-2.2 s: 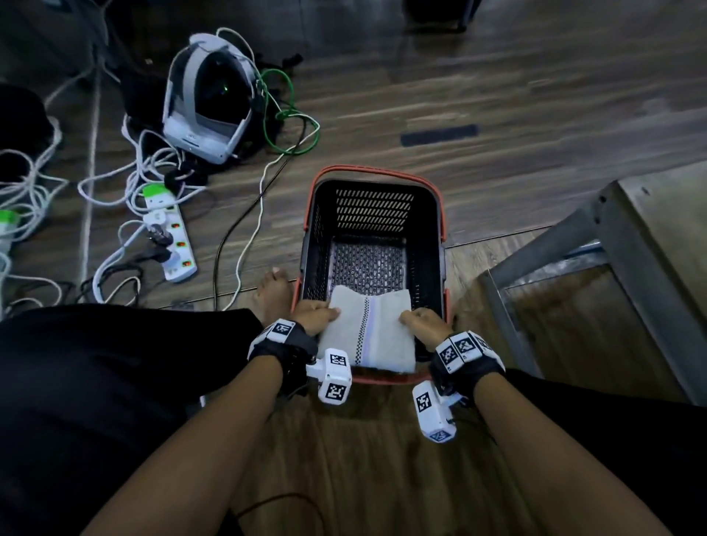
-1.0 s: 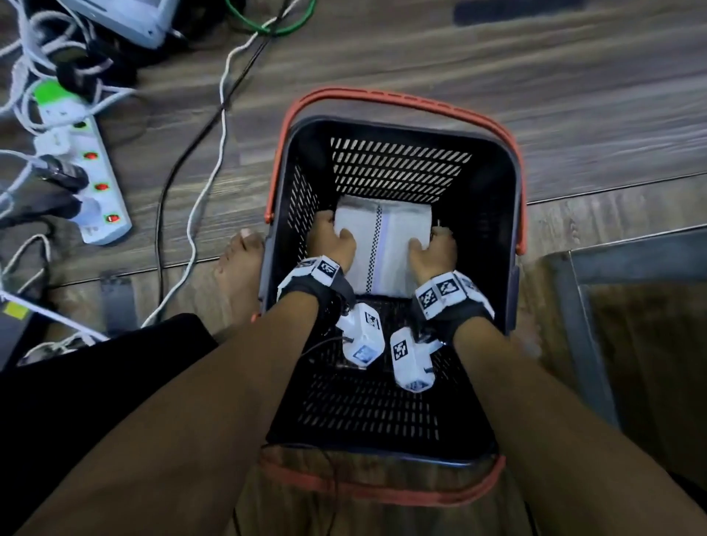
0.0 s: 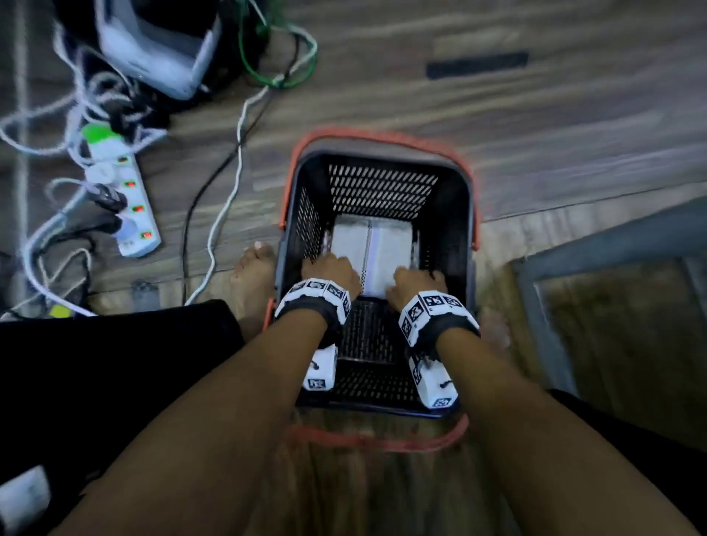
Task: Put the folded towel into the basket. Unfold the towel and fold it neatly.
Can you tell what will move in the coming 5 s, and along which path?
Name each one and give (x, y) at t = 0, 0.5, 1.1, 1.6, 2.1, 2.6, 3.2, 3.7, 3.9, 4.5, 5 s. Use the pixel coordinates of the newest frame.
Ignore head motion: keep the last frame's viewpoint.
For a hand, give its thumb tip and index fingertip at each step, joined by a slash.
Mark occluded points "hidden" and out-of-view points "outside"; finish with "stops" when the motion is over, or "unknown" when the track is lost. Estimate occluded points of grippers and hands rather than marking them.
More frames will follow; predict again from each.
left hand: (352, 269)/(339, 263) (601, 178)/(511, 175) unknown
right hand: (393, 286)/(400, 280) outside/(702, 271) unknown

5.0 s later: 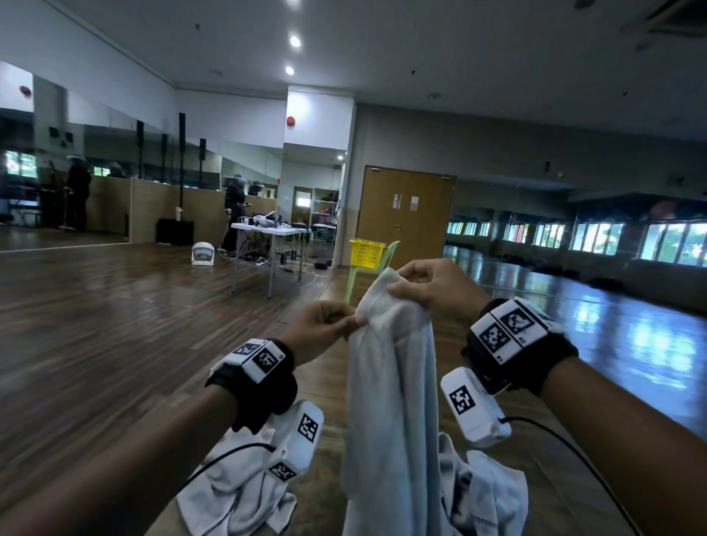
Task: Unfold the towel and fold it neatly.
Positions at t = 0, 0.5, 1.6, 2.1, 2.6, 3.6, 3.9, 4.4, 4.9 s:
white towel with checkered and lilac stripe: (390, 403) (414, 372) (428, 262) (384, 369) (358, 529) (361, 533) stops
left hand: (366, 321)/(362, 330) (334, 316)/(317, 328) (320, 38)/(326, 41) (316, 241)/(312, 239) (296, 428)/(299, 432) (272, 526)/(288, 529) (274, 533)/outside outside outside
right hand: (389, 287)/(390, 284) (472, 220)/(472, 223) (658, 55)/(696, 49) (496, 265)/(489, 264) (461, 439)/(453, 438) outside outside outside outside

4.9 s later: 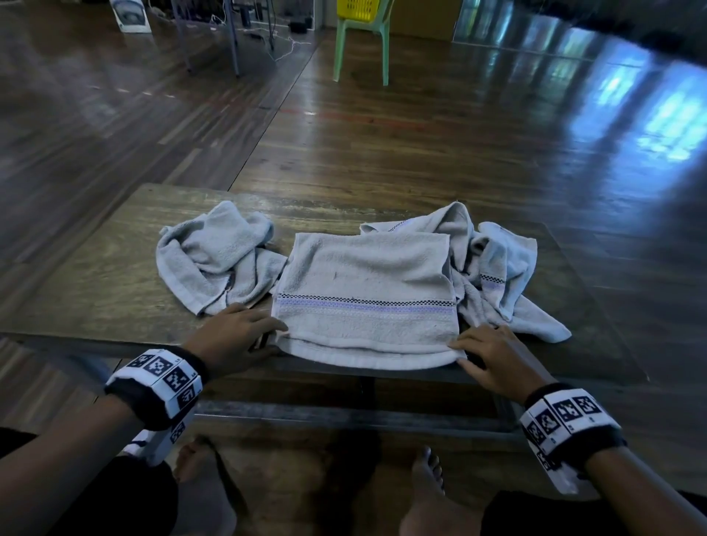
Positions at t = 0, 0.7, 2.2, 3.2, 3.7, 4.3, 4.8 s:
white towel with checkered and lilac stripe: (368, 300) (367, 299) (378, 258) (355, 338) (362, 318) stops
left hand: (277, 353)/(281, 342) (267, 350)/(280, 342) (194, 145)/(202, 139) (253, 350)/(252, 340) (278, 312)/(273, 310) (266, 331)/(263, 332) (272, 341)/(273, 343)
right hand: (460, 368)/(449, 347) (458, 364)/(450, 353) (604, 194)/(581, 186) (457, 357)/(450, 349) (448, 329)/(444, 326) (461, 344)/(458, 342) (466, 362)/(458, 352)

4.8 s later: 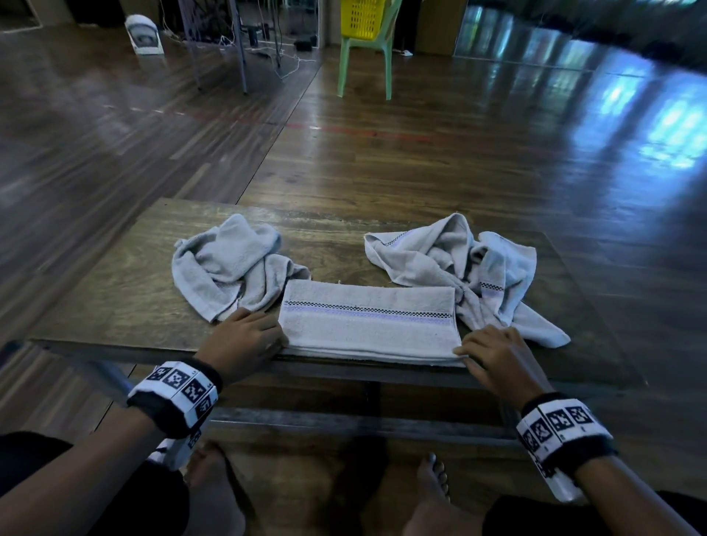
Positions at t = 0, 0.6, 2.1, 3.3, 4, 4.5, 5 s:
white towel with checkered and lilac stripe: (370, 322) (371, 327) (366, 342) (375, 341) (336, 319) (330, 318) (340, 315)
left hand: (281, 346)/(282, 348) (271, 369)/(280, 353) (355, 344)/(358, 319) (346, 355)/(335, 323) (326, 326)/(311, 302) (377, 407)/(397, 374) (405, 375)/(406, 366)
right hand: (467, 367)/(458, 357) (466, 379)/(456, 366) (386, 340)/(383, 318) (423, 336)/(437, 310) (416, 319)/(413, 308) (419, 310)/(417, 306) (423, 292)/(427, 290)

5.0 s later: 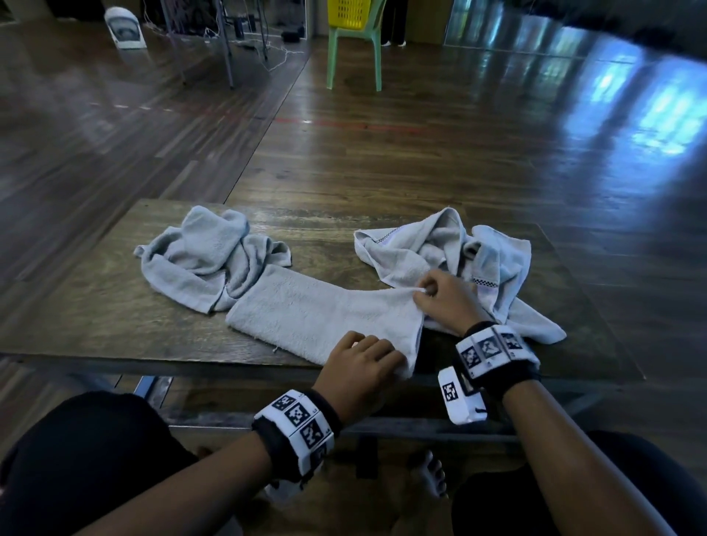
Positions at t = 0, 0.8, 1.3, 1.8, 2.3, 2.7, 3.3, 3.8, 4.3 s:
white towel with checkered and lilac stripe: (329, 318) (356, 326) (344, 325) (344, 327) (354, 354) (353, 353) (357, 353) (357, 352) (365, 351)
left hand: (398, 379)/(398, 370) (311, 320)/(306, 328) (301, 314)/(293, 319) (300, 314)/(295, 315) (311, 314)/(312, 311) (310, 307)/(308, 306) (332, 317)/(334, 310) (328, 307)/(326, 305) (339, 336)/(336, 332)
right hand: (415, 291)/(419, 289) (372, 269)/(369, 264) (340, 270)/(343, 276) (339, 274)/(340, 272) (379, 319)/(379, 305) (375, 310)/(376, 303) (379, 306)/(377, 298) (380, 303)/(381, 300) (380, 321)/(378, 321)

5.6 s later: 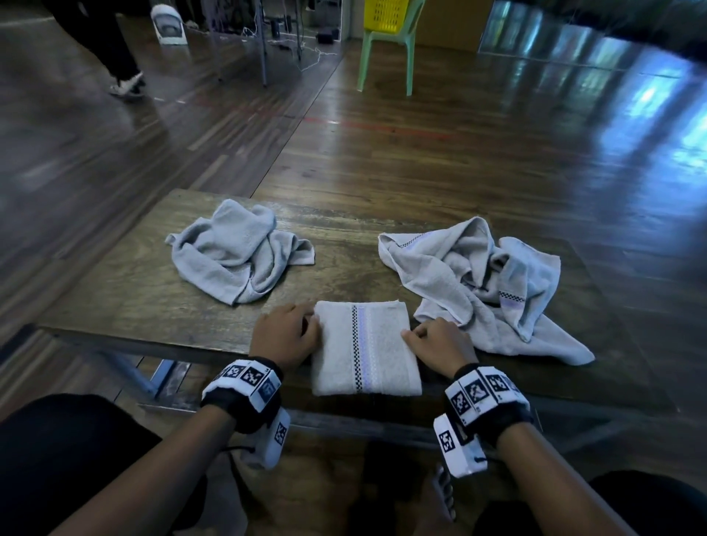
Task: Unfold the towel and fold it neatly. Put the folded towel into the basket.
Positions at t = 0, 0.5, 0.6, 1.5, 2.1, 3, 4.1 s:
white towel with checkered and lilac stripe: (365, 347) (365, 347) (366, 346) (317, 382) outside outside outside
left hand: (319, 315)/(314, 314) (332, 329)/(323, 338) (334, 325)/(323, 336) (278, 359)/(284, 356) outside outside outside
right hand: (404, 330)/(416, 355) (398, 327)/(410, 340) (398, 330)/(397, 333) (367, 363)/(365, 352) outside outside (3, 527)/(18, 518)

